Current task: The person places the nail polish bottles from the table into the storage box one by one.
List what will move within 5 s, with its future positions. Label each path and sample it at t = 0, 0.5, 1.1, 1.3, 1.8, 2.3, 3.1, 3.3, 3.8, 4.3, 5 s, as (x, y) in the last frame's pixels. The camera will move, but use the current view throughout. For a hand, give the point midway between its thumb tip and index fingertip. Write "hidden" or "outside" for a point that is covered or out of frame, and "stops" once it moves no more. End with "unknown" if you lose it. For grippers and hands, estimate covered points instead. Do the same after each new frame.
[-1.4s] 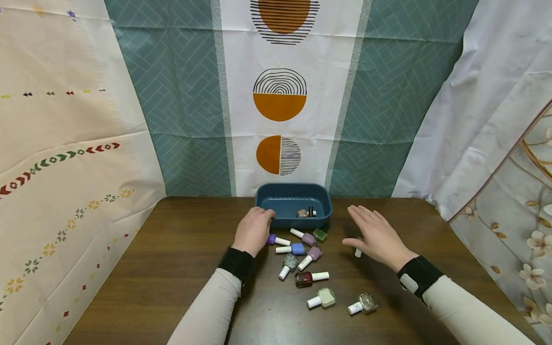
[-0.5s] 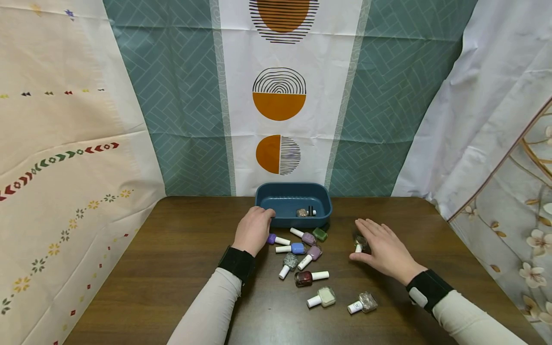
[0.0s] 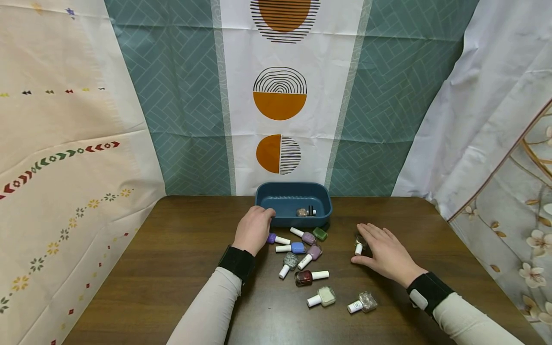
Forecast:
dark glitter nail polish bottle: (360, 243) (360, 243) (360, 243) (360, 243) (360, 243) (360, 244) (360, 245) (361, 245) (359, 241) (355, 234) (345, 222)
right hand: (353, 243) (353, 245) (354, 245) (354, 245) (354, 245) (354, 245) (354, 246) (354, 246) (353, 242) (350, 234) (339, 221)

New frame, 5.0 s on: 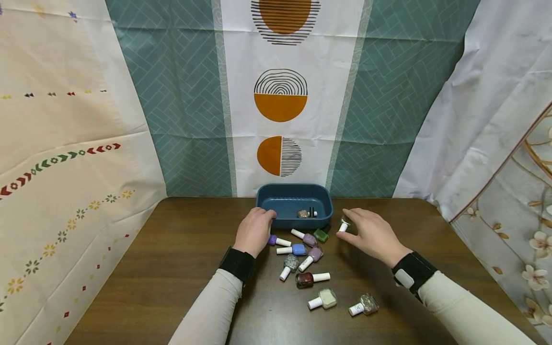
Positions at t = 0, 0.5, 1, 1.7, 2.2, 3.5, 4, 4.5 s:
dark glitter nail polish bottle: (346, 223) (336, 215) (329, 209) (321, 205) (318, 205) (316, 208) hidden hidden
right hand: (340, 223) (329, 215) (322, 209) (315, 206) (311, 208) (311, 212) (310, 209) (309, 206)

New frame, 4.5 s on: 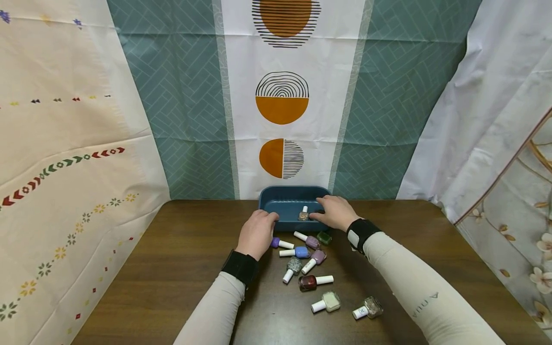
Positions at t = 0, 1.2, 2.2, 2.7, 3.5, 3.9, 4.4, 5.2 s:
left hand: (274, 221) (274, 221) (276, 218) (286, 236) (333, 274) (356, 301) (366, 314) (362, 312)
right hand: (312, 208) (322, 220) stops

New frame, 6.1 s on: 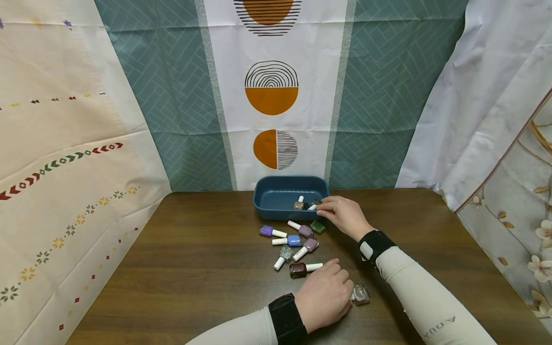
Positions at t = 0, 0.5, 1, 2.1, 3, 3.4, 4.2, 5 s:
gold glitter nail polish bottle: (358, 294) (358, 294) (353, 275) (305, 217) (285, 199) (282, 197) (281, 199) (283, 202)
left hand: (347, 299) (346, 290) (339, 273) (294, 221) (275, 205) stops

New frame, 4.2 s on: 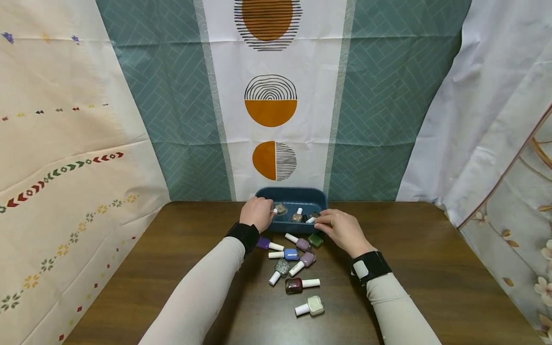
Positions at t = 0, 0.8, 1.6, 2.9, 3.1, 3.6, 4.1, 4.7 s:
left hand: (270, 214) (273, 215) (273, 211) (288, 222) (292, 231) (300, 252) (309, 277) (308, 304)

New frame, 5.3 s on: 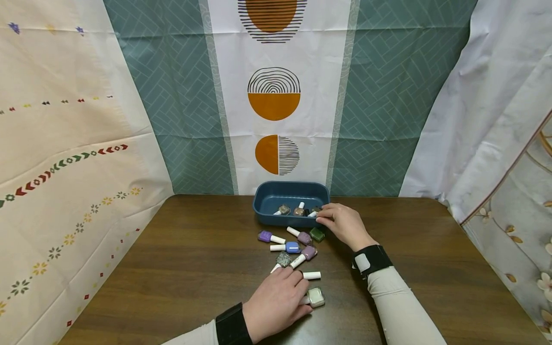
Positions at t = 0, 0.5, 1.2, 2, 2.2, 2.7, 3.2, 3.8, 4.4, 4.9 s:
pale green nail polish bottle: (313, 298) (314, 298) (314, 298) (314, 298) (314, 295) (310, 276) (301, 248) (293, 222) (290, 205) (288, 200)
left hand: (306, 302) (305, 300) (305, 301) (304, 299) (304, 298) (299, 280) (292, 254) (284, 229) (280, 212) (280, 206)

